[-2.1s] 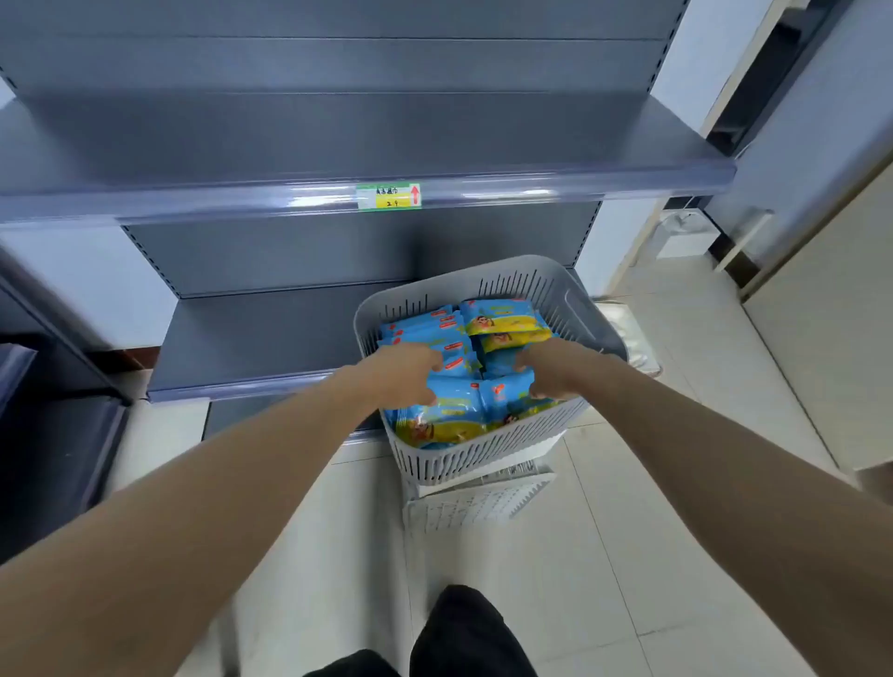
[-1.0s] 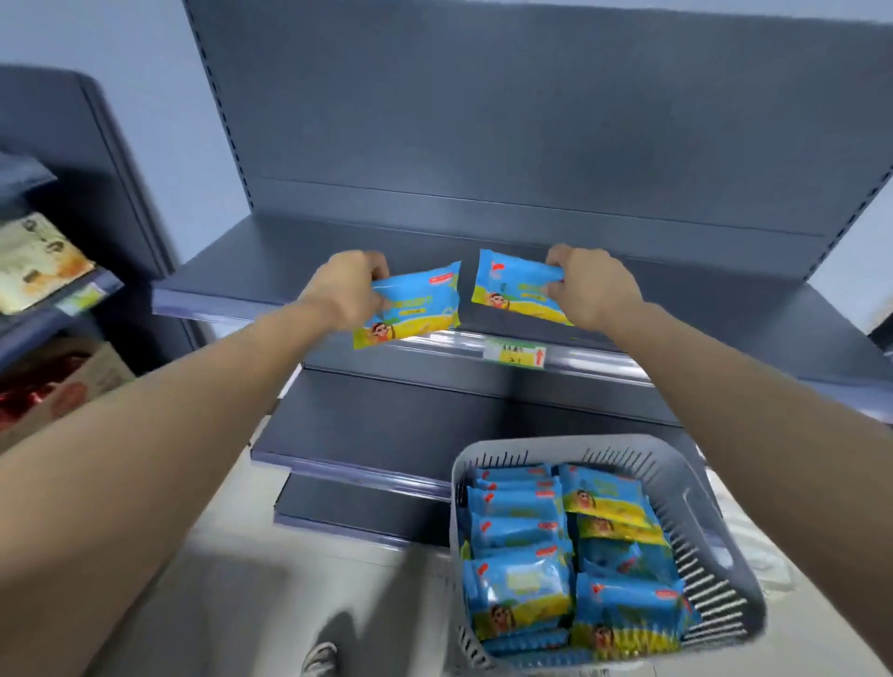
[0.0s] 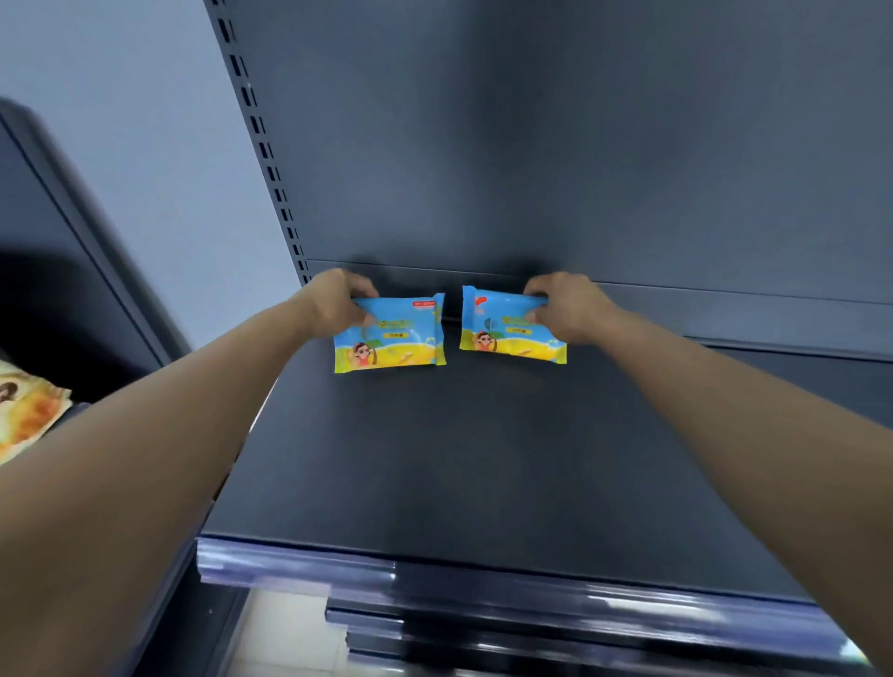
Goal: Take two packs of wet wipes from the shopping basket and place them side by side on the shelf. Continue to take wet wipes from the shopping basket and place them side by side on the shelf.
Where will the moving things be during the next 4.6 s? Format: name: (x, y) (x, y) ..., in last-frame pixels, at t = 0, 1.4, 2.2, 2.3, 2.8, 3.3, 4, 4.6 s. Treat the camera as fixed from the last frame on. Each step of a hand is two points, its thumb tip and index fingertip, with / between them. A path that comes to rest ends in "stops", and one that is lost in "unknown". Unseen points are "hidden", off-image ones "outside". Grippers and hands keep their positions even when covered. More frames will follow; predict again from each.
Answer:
blue and yellow wet wipes pack: (512, 327) (486, 328) (486, 328) (486, 328) (486, 328) (486, 328) (486, 328) hidden
blue and yellow wet wipes pack: outside outside outside outside outside (724, 616) (388, 369) (400, 350)
blue and yellow wet wipes pack: outside outside outside outside outside outside (544, 382) (504, 357)
left hand: (368, 319)/(373, 305) (835, 557)/(830, 510) outside outside outside (705, 589)/(694, 536) (375, 357)/(373, 332) (382, 340)/(383, 308)
right hand: (531, 311)/(524, 301) outside/(891, 492) outside outside outside outside (549, 367)/(528, 340) (521, 346)/(510, 311)

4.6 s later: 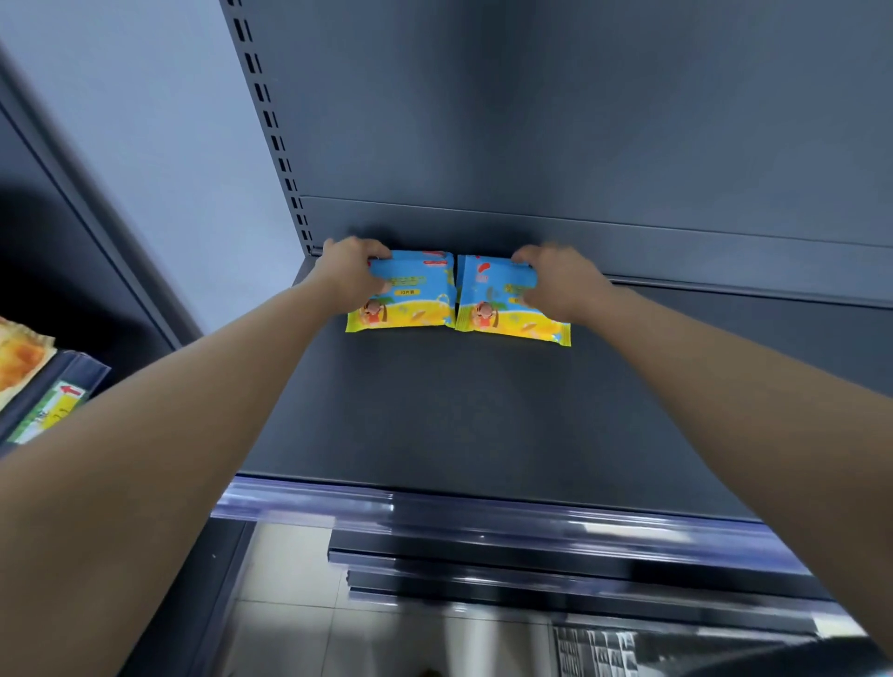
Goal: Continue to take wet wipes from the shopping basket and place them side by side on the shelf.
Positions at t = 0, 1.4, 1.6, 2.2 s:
blue and yellow wet wipes pack: (403, 292) hidden hidden outside
blue and yellow wet wipes pack: (511, 299) (689, 453) stops
left hand: (384, 281)/(384, 248) outside outside outside
right hand: (528, 288)/(516, 253) outside outside outside

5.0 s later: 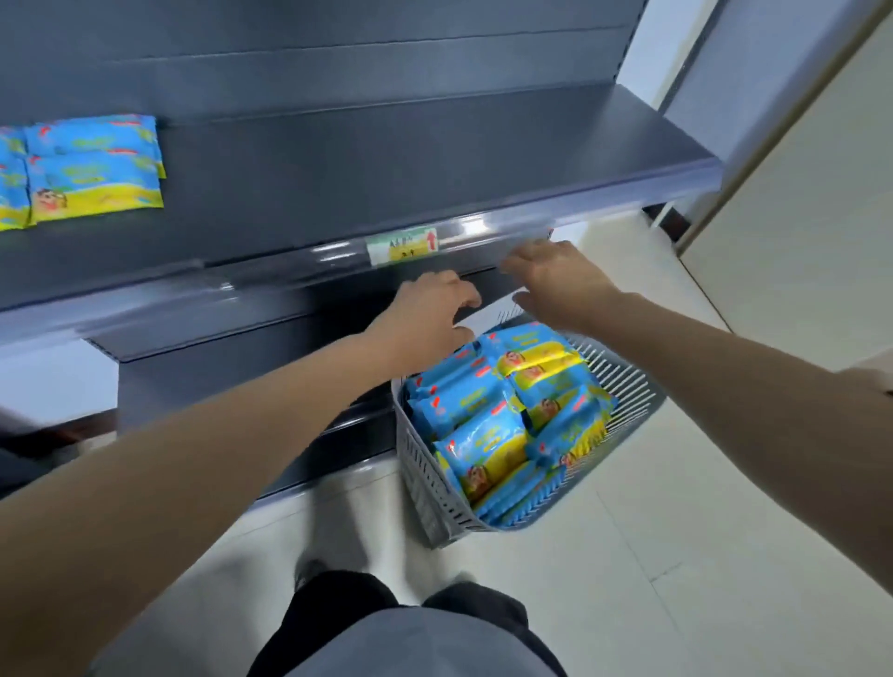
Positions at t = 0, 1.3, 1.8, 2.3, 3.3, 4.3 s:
blue and yellow wet wipes pack: (484, 447) (484, 407) (460, 372) (397, 306) outside outside
blue and yellow wet wipes pack: (530, 349) (526, 345) (519, 342) (493, 234) (109, 190) (92, 172)
left hand: (473, 328)/(478, 297) (479, 398)/(472, 381) (459, 362)/(457, 347) (391, 298)/(393, 284) outside (31, 179)/(12, 134)
right hand: (518, 292)/(504, 265) (520, 356)/(542, 325) (524, 334)/(543, 307) (514, 210)/(512, 199) (122, 195)/(117, 147) (167, 156)/(166, 116)

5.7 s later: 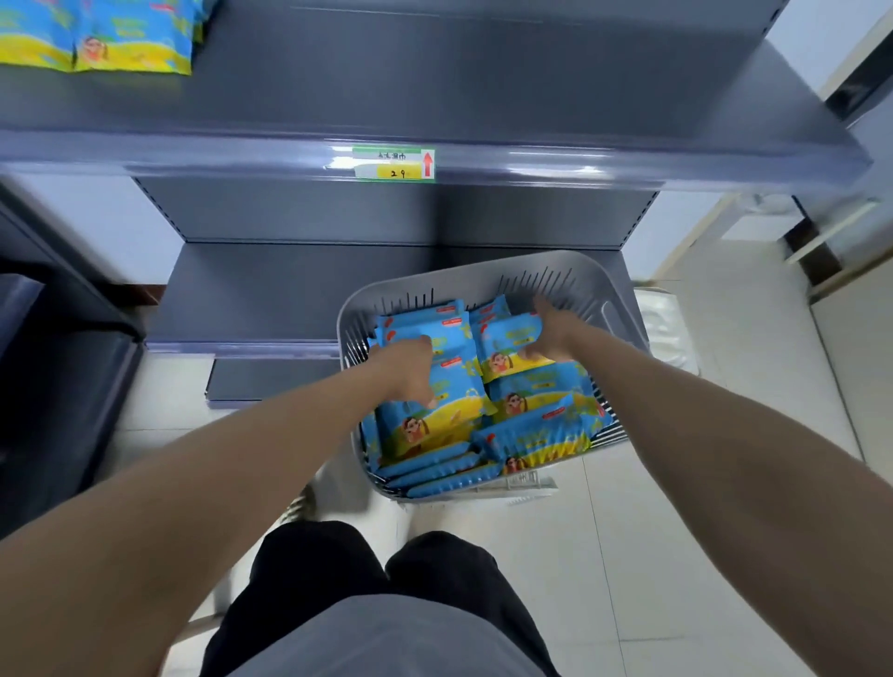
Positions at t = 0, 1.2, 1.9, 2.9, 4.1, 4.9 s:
blue and yellow wet wipes pack: (433, 408) outside outside outside stops
blue and yellow wet wipes pack: (513, 346) outside (69, 19) (99, 50) stops
blue and yellow wet wipes pack: hidden (370, 324) (370, 324) (370, 324) (431, 279) outside
blue and yellow wet wipes pack: (541, 388) (541, 388) (541, 388) (541, 388) (543, 327) (126, 6)
left hand: (429, 400)/(419, 357) outside outside (319, 127)/(338, 92) (412, 286)/(405, 268) outside
right hand: (521, 356)/(540, 295) outside (111, 28)/outside (421, 131)/(432, 107) (535, 313)/(532, 302) outside

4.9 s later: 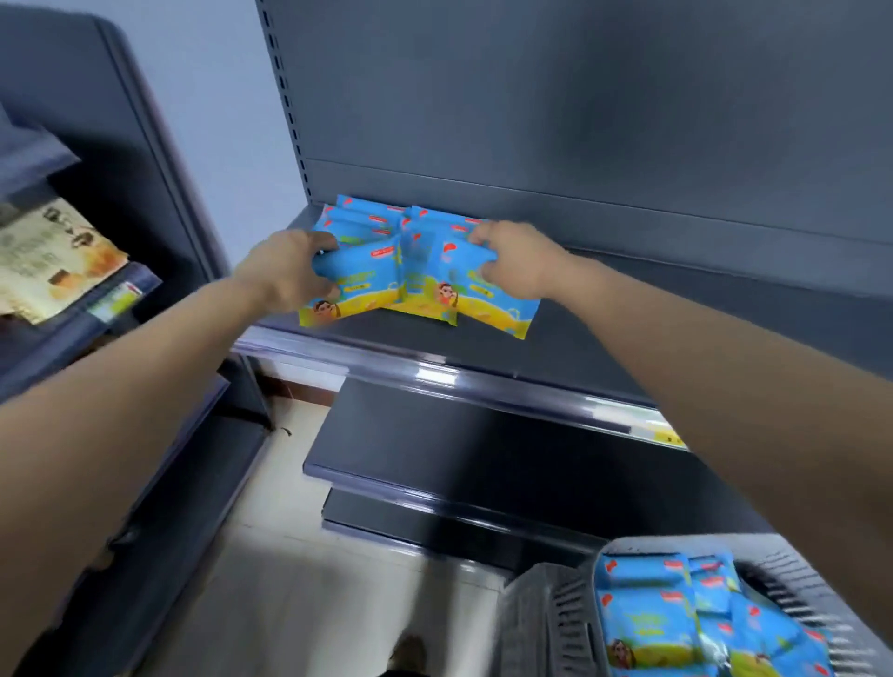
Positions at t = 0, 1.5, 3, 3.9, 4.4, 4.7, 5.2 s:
blue and yellow wet wipes pack: (487, 289) (437, 260) stops
blue and yellow wet wipes pack: (652, 628) (652, 628) (699, 655) (345, 261) (321, 278) (332, 277) (342, 305)
blue and yellow wet wipes pack: hidden hidden outside (473, 304) (410, 313) (430, 284) (434, 314)
left hand: (334, 292)/(336, 255) (479, 298)/(478, 253) (703, 656)/(691, 625) (317, 258)/(316, 232) (297, 272)/(300, 252) (312, 278)/(312, 246) (361, 275)/(356, 233)
right hand: (487, 263)/(476, 241) (559, 311)/(557, 279) outside/(811, 663) (494, 279)/(494, 284) (431, 314)/(437, 296) (458, 280)/(462, 246) (508, 287)/(509, 258)

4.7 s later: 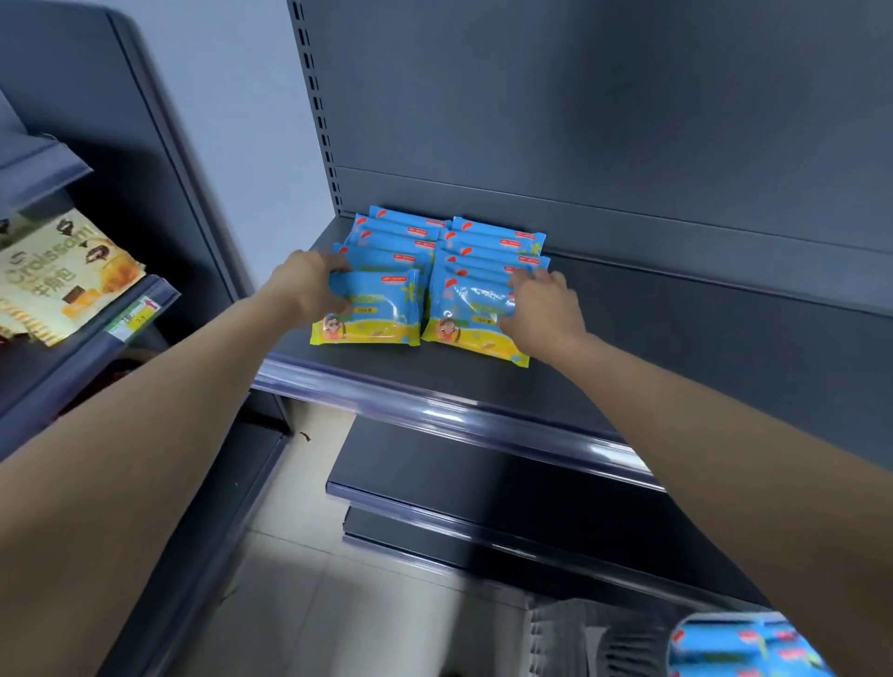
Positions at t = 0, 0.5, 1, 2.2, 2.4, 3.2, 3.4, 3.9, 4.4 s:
blue and yellow wet wipes pack: (368, 307) (381, 342) stops
blue and yellow wet wipes pack: (479, 317) (485, 353) stops
blue and yellow wet wipes pack: hidden outside outside outside outside (554, 303) (439, 304) (366, 335) (370, 310)
blue and yellow wet wipes pack: hidden hidden outside outside outside (775, 327) (606, 327) (484, 346) (486, 323)
left hand: (347, 309)/(346, 271) (404, 310)/(398, 261) outside/(844, 633) outside outside (552, 307)/(551, 277) (432, 295)/(440, 272) (358, 330)/(365, 296) (361, 309)/(362, 267)
right hand: (511, 314)/(514, 273) (578, 331)/(577, 295) outside outside outside (740, 277)/(721, 264) (605, 296)/(590, 277) (498, 347)/(504, 320) (505, 316)/(521, 272)

